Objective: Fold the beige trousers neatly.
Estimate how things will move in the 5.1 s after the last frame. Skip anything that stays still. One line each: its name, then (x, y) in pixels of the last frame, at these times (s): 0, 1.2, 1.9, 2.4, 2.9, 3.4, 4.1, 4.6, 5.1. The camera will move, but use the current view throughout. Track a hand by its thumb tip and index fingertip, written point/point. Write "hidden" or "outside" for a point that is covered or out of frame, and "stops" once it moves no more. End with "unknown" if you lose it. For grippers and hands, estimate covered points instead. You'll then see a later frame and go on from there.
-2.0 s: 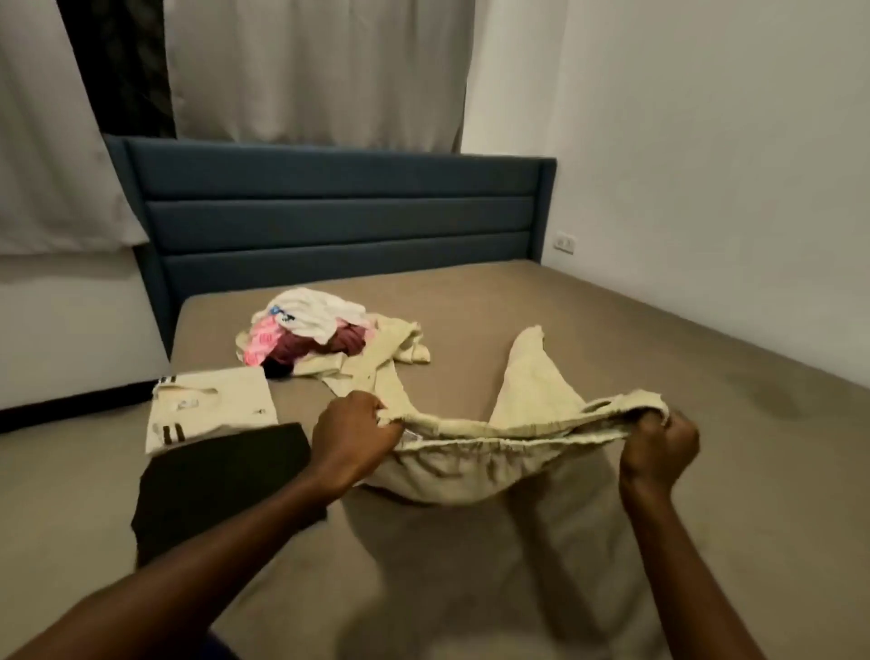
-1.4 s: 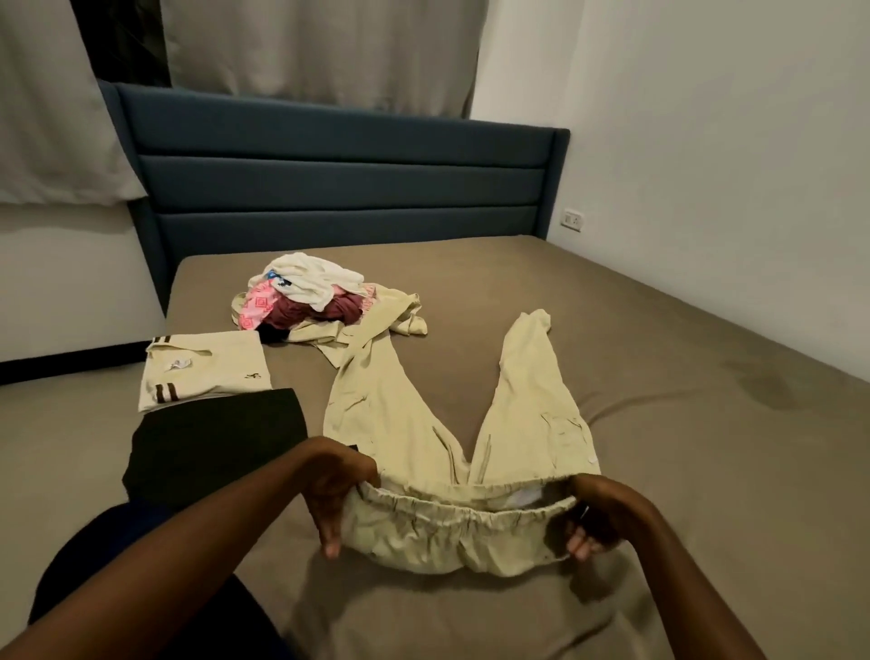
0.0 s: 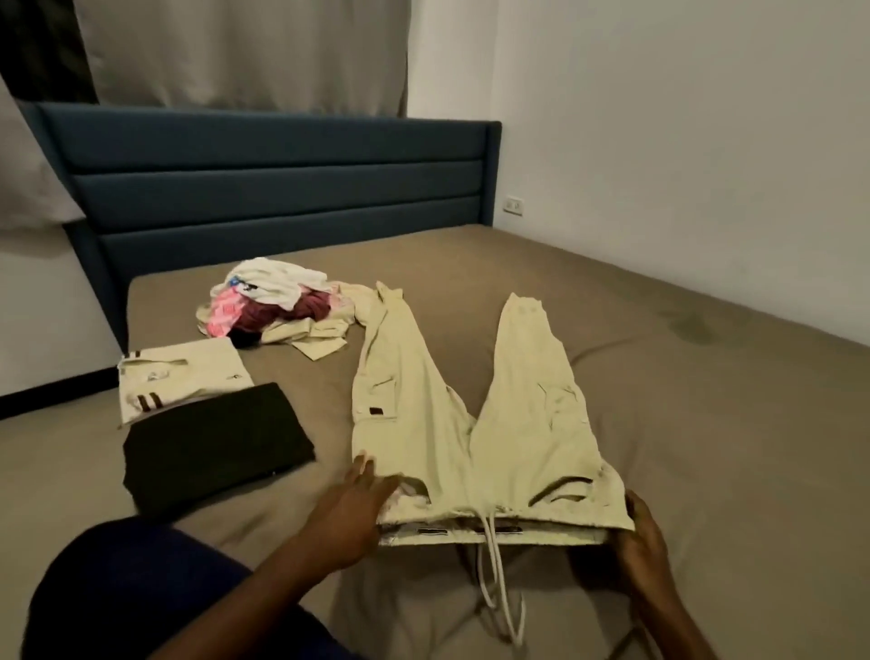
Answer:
beige cargo trousers: (469, 449) (499, 491) (498, 497) (516, 476) (487, 471) (484, 470) (471, 451) (465, 440) (434, 451)
left hand: (390, 519)/(396, 471) (432, 617)/(442, 586) (517, 629)/(497, 630) (483, 466)/(492, 470) (452, 515)/(442, 522) (404, 474)/(376, 474) (361, 474)/(349, 492) (355, 476)/(349, 481) (363, 385)/(352, 391)
right hand: (605, 499)/(609, 483) (648, 623)/(647, 602) (538, 613)/(552, 580) (508, 584)/(545, 594) (523, 467)/(504, 465) (552, 460)/(550, 459) (493, 463)/(504, 448) (478, 436)/(487, 437) (427, 371)/(431, 373)

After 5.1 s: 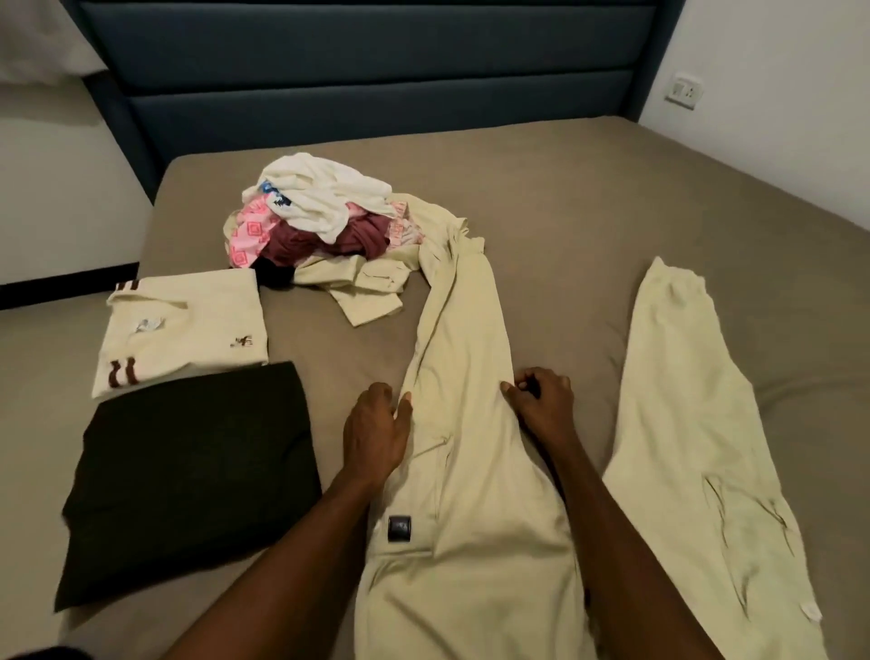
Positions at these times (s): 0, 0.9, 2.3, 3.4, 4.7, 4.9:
beige cargo trousers: (496, 524) (466, 363) (465, 355) (500, 502) (549, 568) (540, 584)
left hand: (408, 397)/(392, 400) (453, 240)/(472, 242) (467, 239)/(459, 246) (407, 383)/(411, 380) (381, 611)/(366, 597) outside/(372, 654)
right hand: (508, 383)/(513, 383) (504, 305)/(516, 290) (512, 314)/(519, 298) (519, 375)/(526, 368) (586, 525)/(595, 517) (558, 585)/(594, 541)

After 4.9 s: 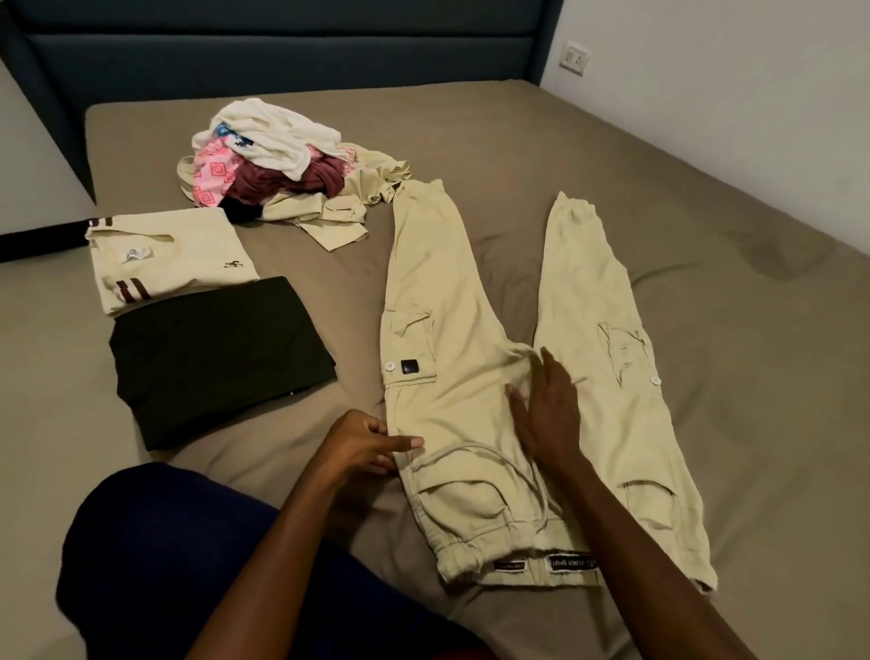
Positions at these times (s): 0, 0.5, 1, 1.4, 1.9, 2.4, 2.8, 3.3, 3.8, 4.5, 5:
beige cargo trousers: (506, 381) (521, 394) (522, 384) (533, 388) (520, 390) (525, 393) (528, 399) (597, 370) (611, 385) (618, 401) (607, 400)
left hand: (421, 443)/(399, 446) (421, 448)/(380, 449) (486, 406)/(477, 400) (444, 399)/(449, 361) (385, 409)/(375, 389) (401, 405)/(385, 411) (403, 406)/(395, 412) (565, 356)/(566, 341) (645, 474)/(625, 443) (596, 533)/(579, 503) (570, 554)/(567, 540)
right hand: (516, 387)/(536, 358) (563, 429)/(572, 420) (529, 417)/(546, 417) (580, 414)/(605, 388) (523, 427)/(552, 392) (596, 405)/(614, 400) (397, 482)/(444, 456) (567, 394)/(569, 388) (663, 465)/(681, 475) (690, 479)/(689, 482) (686, 528)/(685, 523)

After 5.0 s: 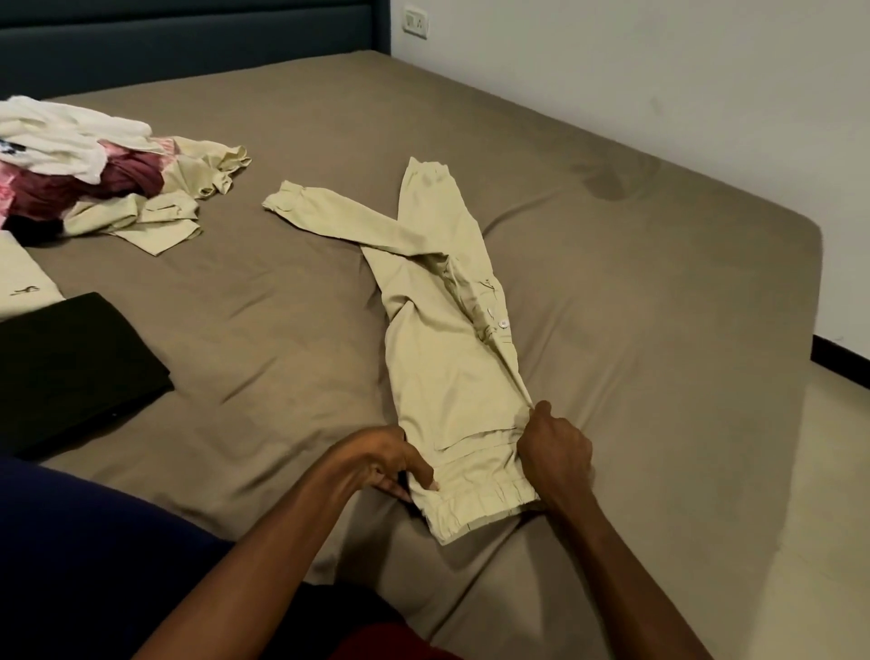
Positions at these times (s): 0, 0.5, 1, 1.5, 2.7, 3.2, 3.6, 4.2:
beige cargo trousers: (449, 340) (448, 339) (437, 317) (424, 287) (439, 280) (444, 288) stops
left hand: (426, 492)/(429, 481) (394, 341)/(380, 359) (353, 276)/(349, 271) (336, 189)/(317, 190) (414, 186)/(403, 191) (403, 238)/(400, 248) (403, 241)/(398, 247) (403, 248)/(397, 253)
right hand: (540, 438)/(538, 434) (505, 347)/(513, 346) (454, 268)/(454, 257) (455, 260)/(462, 256) (475, 242)/(480, 259) (486, 245)/(486, 250) (494, 233)/(497, 259) (481, 241)/(485, 244)

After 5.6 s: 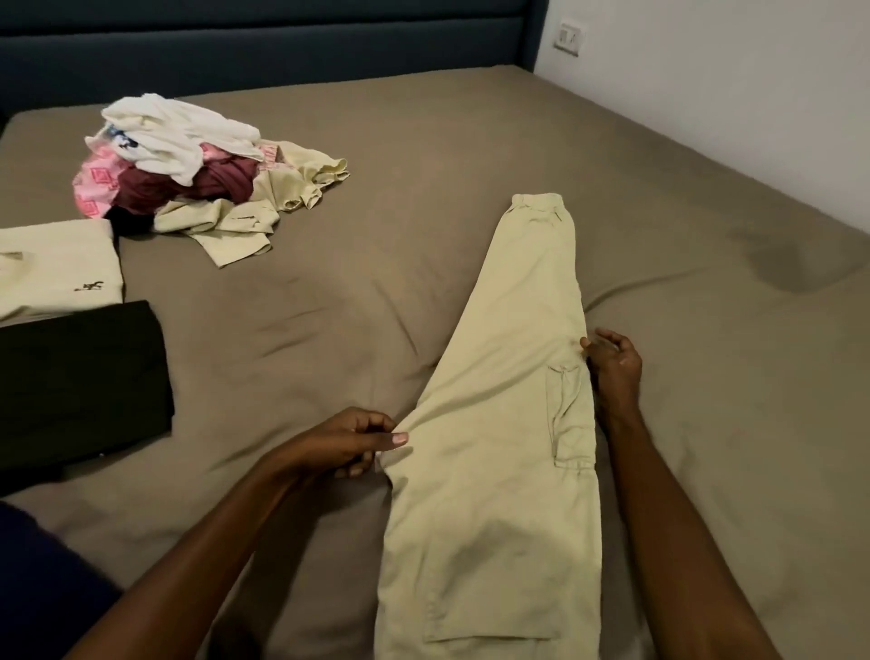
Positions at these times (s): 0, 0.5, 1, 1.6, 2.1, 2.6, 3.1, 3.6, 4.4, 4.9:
beige cargo trousers: (500, 435) (491, 453) (489, 459) (490, 471) (487, 464) (484, 465) (507, 387) (503, 358) (439, 458) (426, 482)
left hand: (411, 434)/(397, 449) (386, 458)/(399, 443) (397, 434)/(347, 450) (408, 469)/(365, 459) (409, 485)/(374, 439) (409, 599)/(466, 527) (471, 420)/(455, 433) (406, 457)/(415, 412) (264, 586)/(299, 558) (317, 554)/(318, 542)
right hand: (582, 346)/(595, 338) (572, 474)/(605, 446) (583, 507)/(585, 515) (590, 518)/(591, 523) (590, 517)/(589, 522) (570, 635)/(592, 552) (631, 477)/(605, 466) (576, 430)/(578, 432) (526, 594)/(505, 576) (514, 541)/(513, 553)

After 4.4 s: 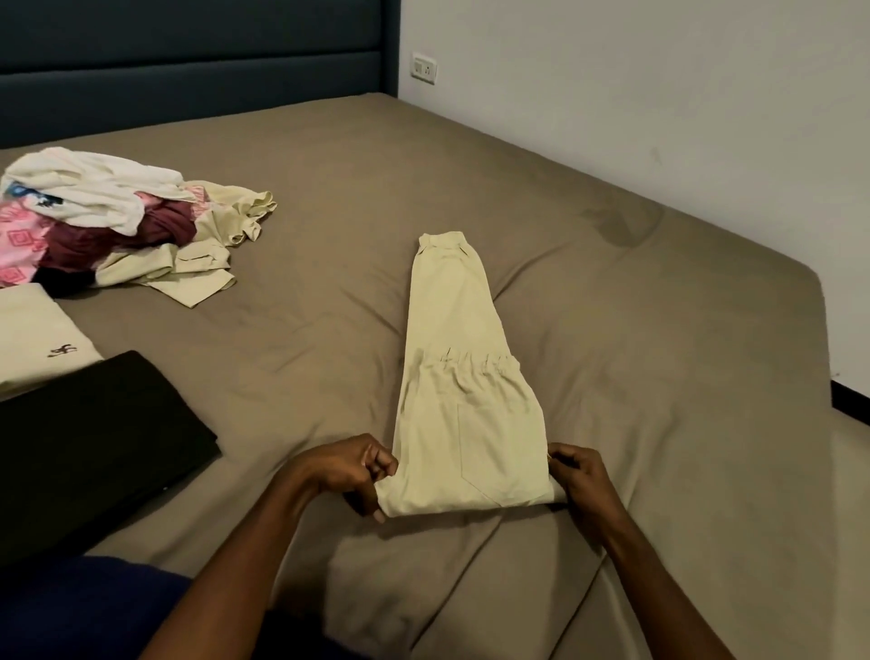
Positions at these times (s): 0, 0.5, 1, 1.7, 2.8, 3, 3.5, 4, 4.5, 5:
left hand: (372, 522)/(384, 500) (409, 480)/(399, 479) (399, 453)/(387, 453) (381, 524)/(383, 505) (366, 536)/(373, 511) (357, 522)/(347, 510) (372, 526)/(369, 505) (342, 533)/(344, 515) (370, 460)/(401, 421) (370, 447)/(413, 396)
right hand: (543, 462)/(529, 456) (529, 430)/(529, 439) (511, 404)/(509, 399) (556, 518)/(564, 498) (555, 516)/(553, 505) (555, 516)/(552, 503) (543, 485)/(552, 462) (553, 472)/(556, 452) (519, 434)/(502, 413) (517, 417)/(503, 381)

